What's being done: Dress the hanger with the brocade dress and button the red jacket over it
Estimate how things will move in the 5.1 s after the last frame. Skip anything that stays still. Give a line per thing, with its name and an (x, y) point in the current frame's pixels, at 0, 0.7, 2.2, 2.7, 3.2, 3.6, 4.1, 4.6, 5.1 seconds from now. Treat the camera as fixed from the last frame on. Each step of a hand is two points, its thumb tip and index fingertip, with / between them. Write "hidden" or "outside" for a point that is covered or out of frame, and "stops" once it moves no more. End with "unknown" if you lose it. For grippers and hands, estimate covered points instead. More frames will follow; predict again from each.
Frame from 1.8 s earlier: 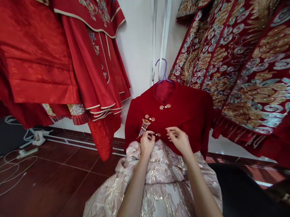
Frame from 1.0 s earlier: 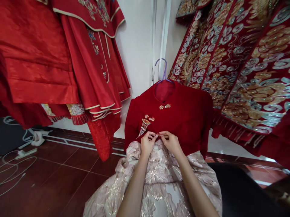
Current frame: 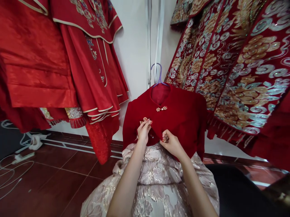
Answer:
red velvet jacket: (166, 120) (173, 118) (167, 97) (168, 99) (137, 134) stops
pink brocade dress: (157, 182) (157, 182) (157, 182) (159, 162) (159, 160) (159, 158) (157, 160) (160, 162) (160, 165)
left hand: (150, 122)/(149, 120) (163, 110)/(163, 110) (149, 108)/(136, 99) (145, 111)/(138, 99) (140, 101)/(137, 101) (131, 99)/(128, 100) (127, 116)/(129, 117) unknown
right hand: (162, 141)/(164, 138) (174, 144)/(178, 141) (184, 96)/(187, 101) (192, 91)/(189, 102) (177, 96)/(189, 92) (192, 99)/(192, 100) (189, 122)/(188, 125) (197, 132)/(192, 130) (206, 114)/(203, 112)

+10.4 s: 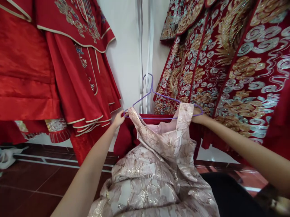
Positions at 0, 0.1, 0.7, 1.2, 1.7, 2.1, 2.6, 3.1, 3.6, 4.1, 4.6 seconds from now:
red velvet jacket: (156, 119) (157, 116) (163, 110) (159, 112) (163, 118) (166, 120) (163, 129) (162, 129) (161, 128) (161, 131) (159, 129)
left hand: (127, 113)/(127, 113) (126, 111)/(125, 111) (133, 109)/(130, 106) (135, 116)/(133, 115) (132, 120)/(131, 117) (139, 107)/(138, 107) (155, 120)/(152, 115) (155, 121)/(154, 118) (156, 121)/(157, 120) (156, 121)/(157, 121) (148, 121)/(155, 123)

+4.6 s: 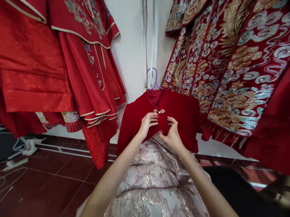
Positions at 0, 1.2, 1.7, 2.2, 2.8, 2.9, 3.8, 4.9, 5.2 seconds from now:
right hand: (161, 130)/(168, 118) (170, 160)/(164, 141) (170, 151)/(167, 137) (147, 126)/(149, 122) (151, 130)/(151, 128) (152, 129)/(151, 126) (149, 123)/(146, 121) stops

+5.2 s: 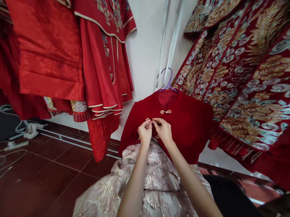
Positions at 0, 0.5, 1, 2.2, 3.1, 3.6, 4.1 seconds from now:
left hand: (151, 123)/(152, 120) (149, 123)/(150, 120) (142, 133)/(146, 132) (147, 137)/(146, 132) (146, 135)/(146, 131) stops
right hand: (155, 121)/(152, 120) (156, 123)/(154, 121) (167, 139)/(165, 138) (159, 140)/(159, 139) (150, 133)/(150, 132) stops

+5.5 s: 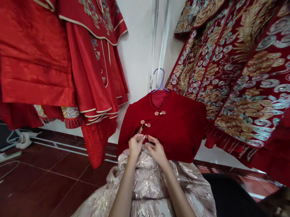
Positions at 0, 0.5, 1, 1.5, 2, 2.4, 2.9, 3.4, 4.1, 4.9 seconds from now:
left hand: (145, 137)/(144, 136) (144, 137)/(144, 136) (145, 137)/(143, 136) (145, 137)/(143, 136) (144, 138)/(144, 135) (145, 137)/(143, 136) (145, 137)/(143, 137) (144, 136)/(143, 136) (144, 123)/(146, 122) (149, 122)/(148, 126)
right hand: (147, 143)/(147, 136) (147, 144)/(147, 136) (146, 144)/(147, 136) (146, 144)/(147, 137) (146, 145)/(147, 137) (146, 144)/(147, 137) (146, 144)/(147, 137) (147, 145)/(147, 137) (156, 143)/(159, 141) (153, 145)/(156, 143)

